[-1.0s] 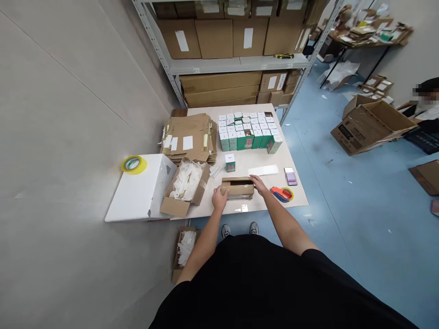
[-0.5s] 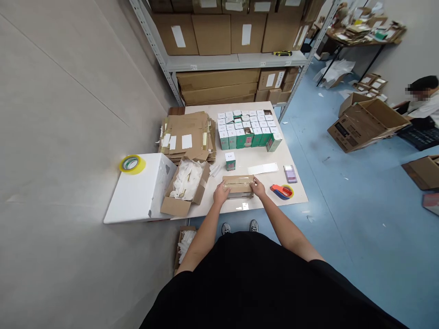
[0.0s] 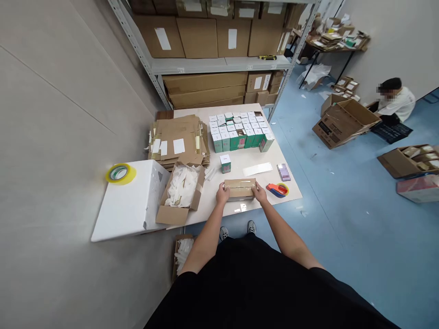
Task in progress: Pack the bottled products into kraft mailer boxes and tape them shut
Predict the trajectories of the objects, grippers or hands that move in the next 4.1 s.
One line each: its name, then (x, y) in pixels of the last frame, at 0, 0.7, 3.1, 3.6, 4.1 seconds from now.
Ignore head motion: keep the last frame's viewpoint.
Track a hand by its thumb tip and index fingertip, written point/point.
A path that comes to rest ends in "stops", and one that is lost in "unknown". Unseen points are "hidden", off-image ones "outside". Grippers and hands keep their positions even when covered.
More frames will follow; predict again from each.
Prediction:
orange and blue tape dispenser: (277, 190) (277, 190) hidden (248, 187) (250, 188)
left hand: (228, 187)/(224, 183) (233, 192)/(230, 189) (230, 188)/(226, 189) (238, 179)/(238, 186) (248, 179)/(243, 182)

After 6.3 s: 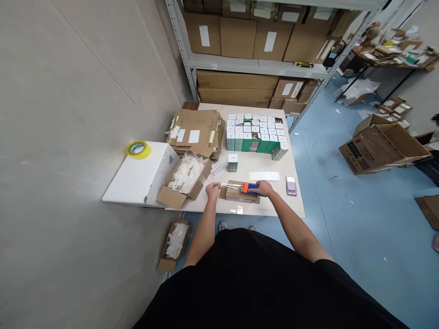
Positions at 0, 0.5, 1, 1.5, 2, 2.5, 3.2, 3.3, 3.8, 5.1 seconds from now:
orange and blue tape dispenser: (250, 188) (248, 189) (246, 187) (248, 190) (270, 193) (275, 194) (283, 201) (285, 202) stops
right hand: (247, 190)/(256, 190) (245, 191)/(254, 190) (245, 189)/(252, 189) (246, 190)/(253, 188) (268, 193)/(276, 191) (272, 194)/(279, 191) (282, 206)/(283, 202) (279, 204)/(281, 201) (255, 192)/(254, 193) unknown

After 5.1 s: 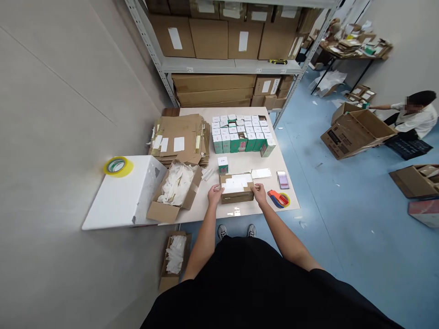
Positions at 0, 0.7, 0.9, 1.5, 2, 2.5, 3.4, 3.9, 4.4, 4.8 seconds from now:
small kraft mailer box: (237, 187) (239, 185) (241, 188) (241, 188) (240, 188) (247, 187) (220, 203) (205, 209) (204, 209) (210, 203)
left hand: (223, 188)/(219, 186) (227, 197)/(223, 188) (230, 203)/(224, 192) (233, 188)/(231, 190) (237, 201)/(234, 196) (241, 201)/(243, 200) (219, 218)/(219, 216) (206, 221)/(207, 219) (205, 223)/(206, 221) (210, 217)/(212, 216)

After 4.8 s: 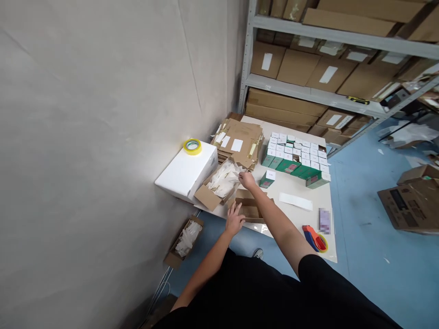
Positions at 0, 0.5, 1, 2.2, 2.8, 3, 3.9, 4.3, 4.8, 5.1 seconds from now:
small kraft mailer box: (250, 207) (281, 207) (289, 208) (285, 202) (285, 202) (285, 202) (288, 211) (290, 211) (274, 211) (249, 209)
green and white product carton: (268, 179) (268, 179) (268, 179) (261, 173) (268, 169) (276, 171) (282, 212) (280, 212) (267, 213) (246, 213)
translucent white padding piece: (239, 175) (291, 192) (285, 209) hidden (278, 204) (278, 204) hidden hidden hidden hidden
left hand: (243, 221)/(245, 220) (271, 216)/(271, 215) (275, 215)/(277, 210) unknown
right hand: (241, 178)/(240, 179) (298, 198)/(294, 193) (299, 215)/(298, 205) (270, 171)/(265, 172) (280, 172)/(280, 171) (289, 176)/(288, 175) (309, 209)/(309, 205) (309, 218)/(307, 211) (288, 213)/(285, 204) (258, 200)/(255, 193)

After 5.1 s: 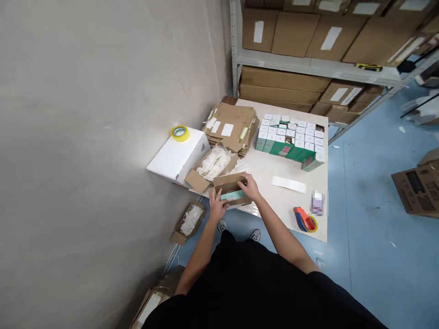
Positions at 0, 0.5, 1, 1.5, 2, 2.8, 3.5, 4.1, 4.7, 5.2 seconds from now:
small kraft mailer box: (231, 191) (221, 186) (220, 187) (227, 188) (257, 186) (263, 193) (261, 193) (260, 190) stops
green and white product carton: (233, 196) (246, 193) (246, 193) (246, 193) (246, 193) (246, 193) (246, 193) (246, 193) hidden hidden
translucent white padding piece: hidden hidden (227, 165) (233, 162) (254, 182) (259, 190) (259, 190) (259, 190) hidden hidden
left hand: (229, 204)/(229, 203) (222, 200)/(222, 201) (221, 201)/(222, 201) (225, 201)/(225, 202) (251, 199)/(251, 198) (243, 190)/(236, 183) (248, 202)/(248, 194) (248, 191)/(250, 179) (251, 196)/(255, 190) (253, 194)/(254, 190)
right hand: (239, 182)/(238, 175) (218, 168)/(216, 161) (219, 169)/(219, 167) (228, 162)/(226, 163) (261, 186)/(260, 182) (279, 202)/(282, 194) (267, 211)/(268, 201) (271, 200)/(281, 198) (274, 200)/(282, 194) (304, 217)/(304, 215)

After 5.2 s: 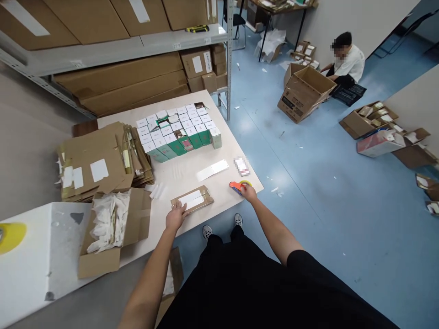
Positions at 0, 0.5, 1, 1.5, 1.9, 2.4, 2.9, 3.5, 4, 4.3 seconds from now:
orange and blue tape dispenser: (239, 187) (238, 185) (200, 196) (201, 198) (202, 199) (202, 199) (208, 197) (200, 198) stops
left hand: (187, 212)/(187, 206) (190, 211)/(191, 204) (193, 212)/(193, 205) (184, 192)/(187, 189) (195, 192)/(195, 192) (194, 192)/(194, 194) (164, 194)/(166, 196) (165, 208)/(168, 211) (176, 207)/(178, 211) (182, 205)/(184, 209)
right hand: (241, 189)/(241, 187) (234, 190)/(237, 187) (198, 202)/(199, 194) (200, 203)/(200, 197) (200, 206)/(201, 199) (200, 204)/(202, 200) (204, 202)/(212, 198) (197, 199)/(208, 197) stops

